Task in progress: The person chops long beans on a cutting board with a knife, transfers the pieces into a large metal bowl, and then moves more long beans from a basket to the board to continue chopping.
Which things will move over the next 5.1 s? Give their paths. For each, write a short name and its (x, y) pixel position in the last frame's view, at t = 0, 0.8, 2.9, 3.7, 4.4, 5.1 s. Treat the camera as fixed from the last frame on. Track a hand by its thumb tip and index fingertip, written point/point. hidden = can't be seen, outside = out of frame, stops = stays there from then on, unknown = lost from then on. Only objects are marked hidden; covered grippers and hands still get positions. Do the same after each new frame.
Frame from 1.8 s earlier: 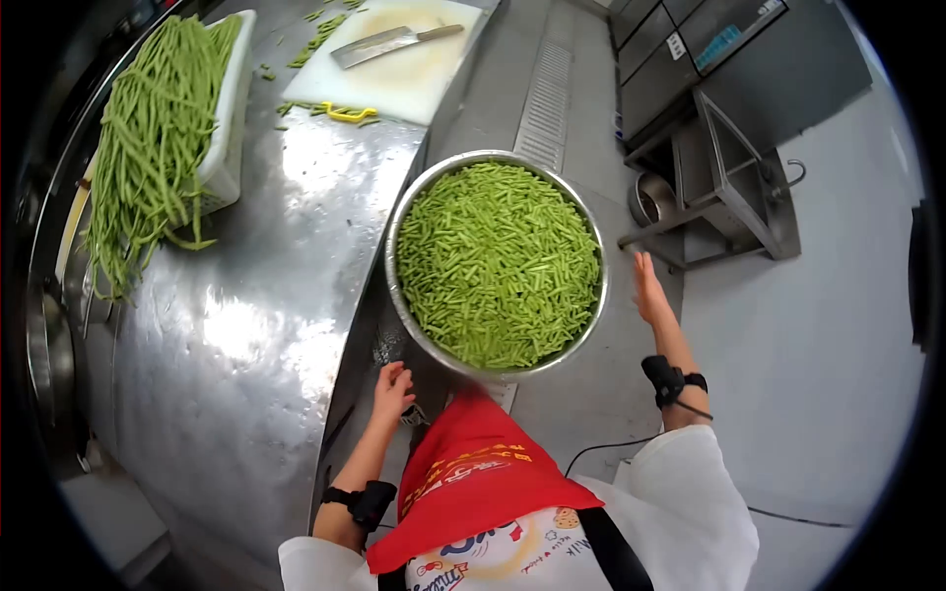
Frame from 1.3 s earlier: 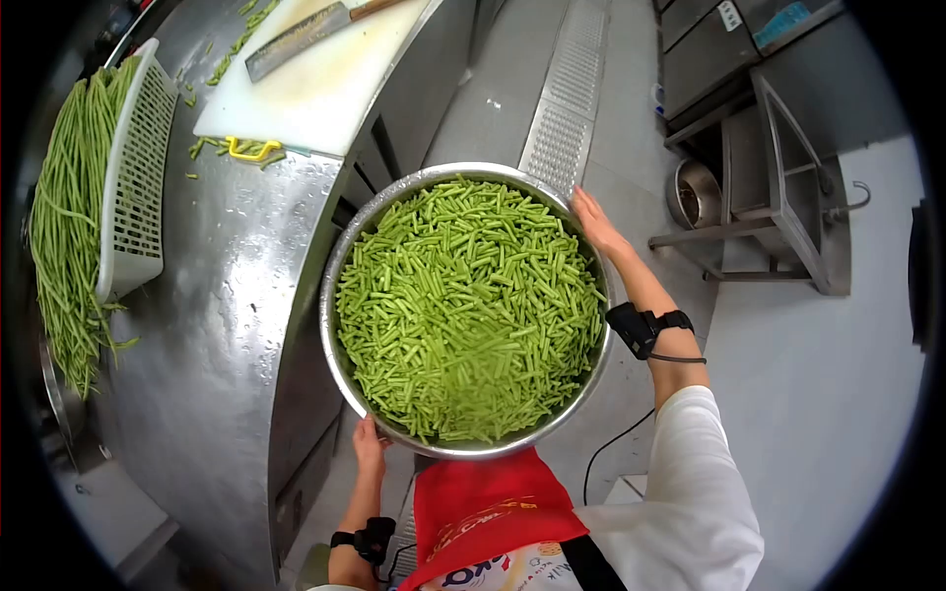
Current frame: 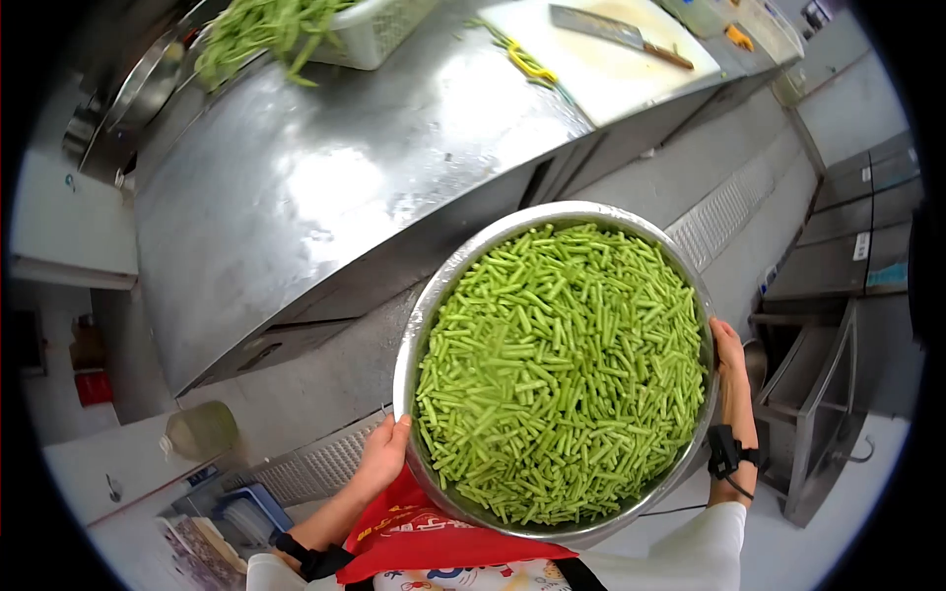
large metal bowl of chopped beans: (557, 372) (563, 378) (624, 448) stops
left hand: (404, 416)/(408, 423) (423, 433)/(422, 438) unknown

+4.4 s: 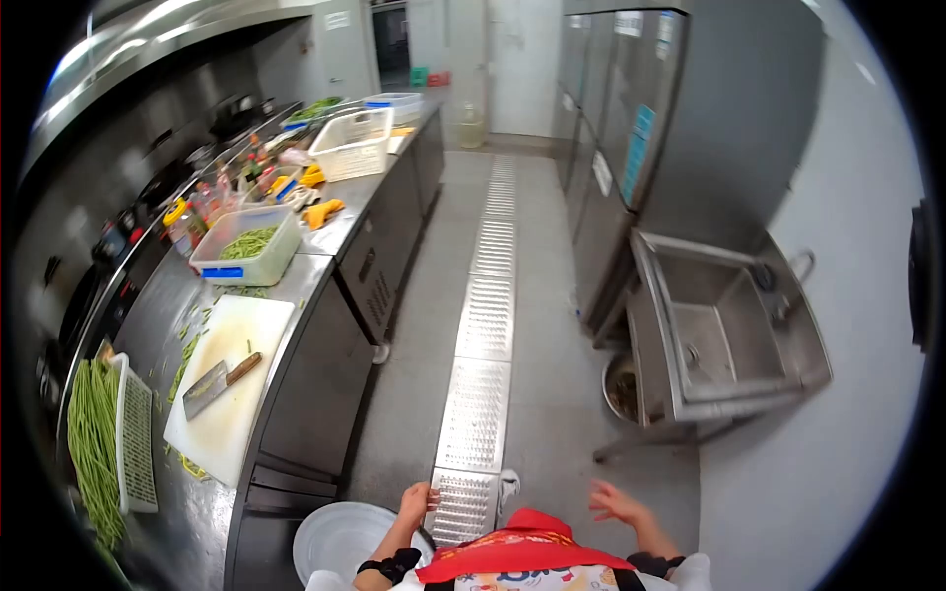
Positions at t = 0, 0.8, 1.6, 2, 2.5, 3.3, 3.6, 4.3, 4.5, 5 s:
empty white plastic basket: (353, 143) (353, 143) (347, 137) (347, 136) (214, 377) (345, 575) (334, 577) (342, 580) (339, 579) (250, 531)
left hand: (426, 485)/(433, 493) (349, 370)/(353, 372) (426, 339)/(432, 345) (447, 404)/(450, 409) (419, 432)/(398, 449) (414, 534)/(414, 551) (393, 542)/(400, 552) (403, 546)/(421, 544) (398, 561)/(413, 576) (118, 436)/(105, 436)
right hand: (592, 494)/(593, 480) (424, 153)/(424, 164) (376, 131)/(372, 130) (400, 142)/(396, 146) (329, 234)/(297, 248) (300, 425)/(304, 434) (283, 408)/(288, 414) (243, 403)/(245, 418) (233, 382)/(232, 399) (219, 335)/(217, 345)

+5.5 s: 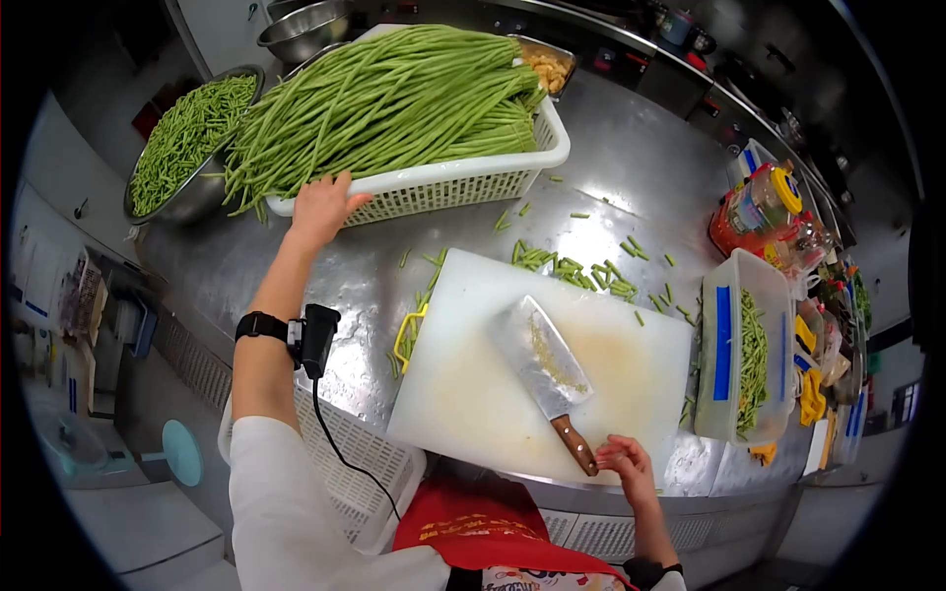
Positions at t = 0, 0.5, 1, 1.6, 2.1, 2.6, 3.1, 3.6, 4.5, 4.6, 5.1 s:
white basket of long beans: (402, 130) (345, 175) (302, 208) (313, 223) stops
cleaver with wooden handle: (551, 377) (551, 377) (551, 377) (551, 377) (551, 377) (551, 377) (550, 379) (547, 369) (658, 400) (655, 397) (661, 390)
bunch of long beans: hidden hidden (246, 188) (280, 170) (288, 175) (205, 161) (60, 233) hidden (589, 389) (593, 386) (584, 390)
left hand: (367, 201)/(342, 186) (307, 272)/(277, 262) (285, 294)/(260, 279) (349, 140)/(343, 78) (349, 152)/(341, 91) (232, 102)/(194, 66) unknown
right hand: (615, 455)/(611, 440) (641, 469)/(638, 455) (630, 445)/(625, 431) (633, 445)/(632, 432) (619, 440)/(616, 428) (610, 444)/(606, 432) (589, 441)/(584, 428) (572, 448)/(576, 415) (665, 454)/(668, 432) (662, 450)/(667, 428) (676, 436)/(678, 428)

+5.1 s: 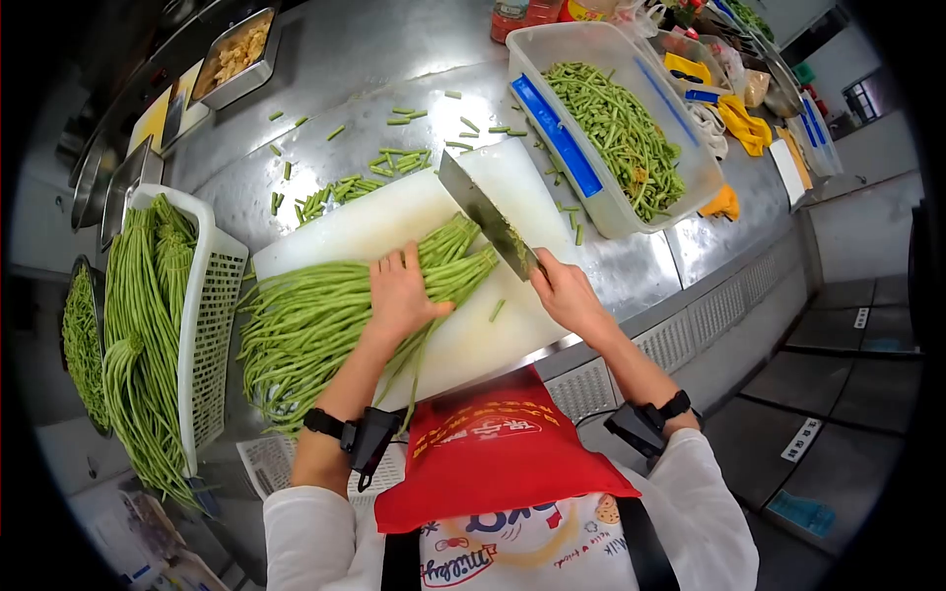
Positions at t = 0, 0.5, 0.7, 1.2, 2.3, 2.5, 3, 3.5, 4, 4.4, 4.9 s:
cleaver with wooden handle: (500, 232) (501, 267) (487, 254) (492, 214) (554, 248) (555, 245) (534, 228) (522, 224) stops
bunch of long beans: (352, 313) (353, 320) (353, 309) (377, 311) (386, 321) (386, 321) (386, 321) (386, 321) (386, 321) (375, 329) (383, 307)
handful of bean stem ends: hidden hidden hidden (474, 234) (518, 251) (527, 224) hidden hidden hidden hidden hidden
left hand: (448, 307)/(410, 244) (447, 307)/(414, 251) (446, 307)/(418, 247) (463, 306)/(428, 232) (513, 292)/(527, 257) (540, 261)/(542, 223) (454, 384)/(457, 375) (454, 404)/(458, 396) (476, 395)/(474, 382) (344, 348)/(340, 343) (394, 333)/(372, 285)
right hand: (536, 276)/(537, 263) (555, 327)/(560, 317) (542, 311)/(546, 301) (549, 278)/(549, 266) (585, 295)/(586, 286) (587, 293)/(588, 285) (572, 278)/(574, 251) (546, 367)/(542, 362) (522, 324)/(520, 316) (481, 266)/(473, 253) (608, 146)/(601, 147)

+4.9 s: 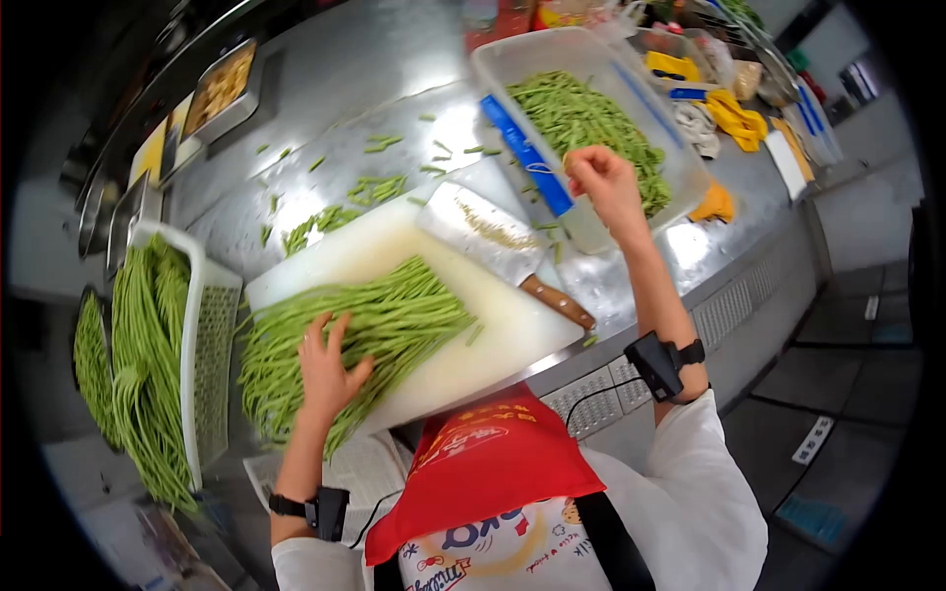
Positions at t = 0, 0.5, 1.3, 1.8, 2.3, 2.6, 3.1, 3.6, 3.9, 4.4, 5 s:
cleaver with wooden handle: (497, 247) (497, 247) (493, 239) (481, 253) (433, 273) (417, 258) (418, 310) (396, 273) (397, 272) (394, 272) (416, 269)
bunch of long beans: (349, 340) (348, 335) (344, 325) (328, 341) (317, 342) (317, 340) (313, 349) (305, 355) (305, 342) (306, 327) (320, 345)
left hand: (369, 360)/(345, 316) (412, 336)/(378, 253) (414, 320)/(378, 258) (414, 314)/(378, 267) (415, 314)/(377, 265) (413, 323)/(360, 263) (406, 329)/(355, 279) (407, 366)/(345, 300) (362, 351)/(315, 285) (351, 342)/(320, 273) (377, 353)/(333, 292)
right hand: (569, 163)/(564, 165) (504, 354)/(495, 337) (541, 297)/(527, 259) (516, 325)/(519, 300) (478, 326)/(480, 315) (461, 307)/(464, 296) (472, 374)/(474, 361) (436, 326)/(439, 313) (437, 325)/(440, 312) (437, 327)/(439, 315) (456, 328)/(459, 314)

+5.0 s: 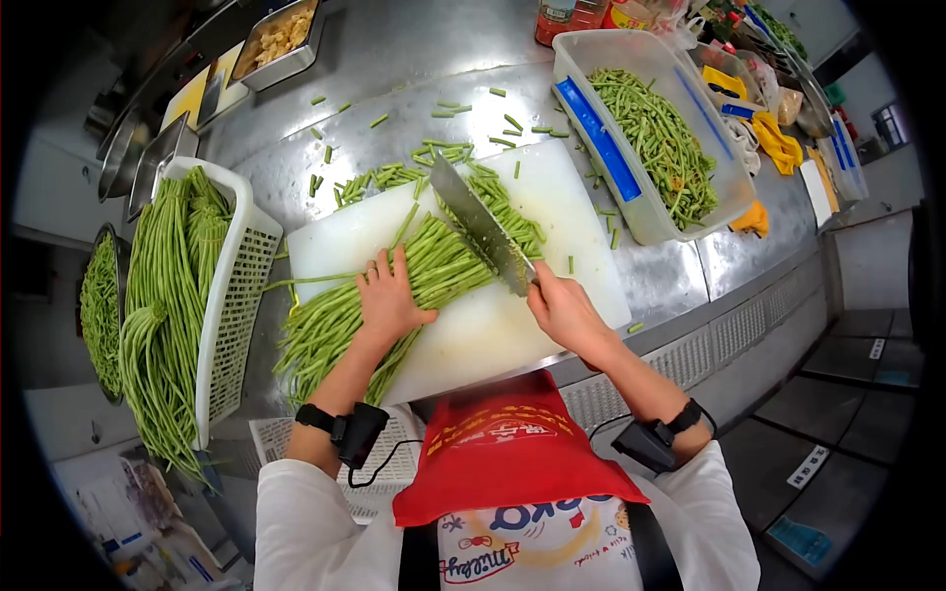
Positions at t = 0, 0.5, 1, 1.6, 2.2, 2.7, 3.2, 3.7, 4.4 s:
cleaver with wooden handle: (489, 232) (435, 240) (429, 236) (437, 239) (415, 278) (425, 252) (438, 275) (399, 249) (400, 250)
bunch of long beans: (377, 298) (366, 313) (368, 318) (365, 306) (358, 314) (354, 322) (365, 324) (359, 327) (339, 303)
left hand: (431, 316)/(394, 247) (440, 307)/(397, 246) (438, 349)/(383, 271) (406, 319)/(361, 254) (406, 320)/(361, 258) (414, 313)/(369, 254) (434, 298)/(373, 252) (437, 308)/(368, 254) (371, 318)/(333, 259)
right hand: (531, 293)/(536, 279) (494, 297)/(495, 283) (482, 282)/(484, 270) (498, 306)/(498, 285) (482, 334)/(481, 319) (479, 296)/(479, 281) (505, 331)/(506, 316) (455, 293)/(453, 278) (455, 290)/(455, 281)

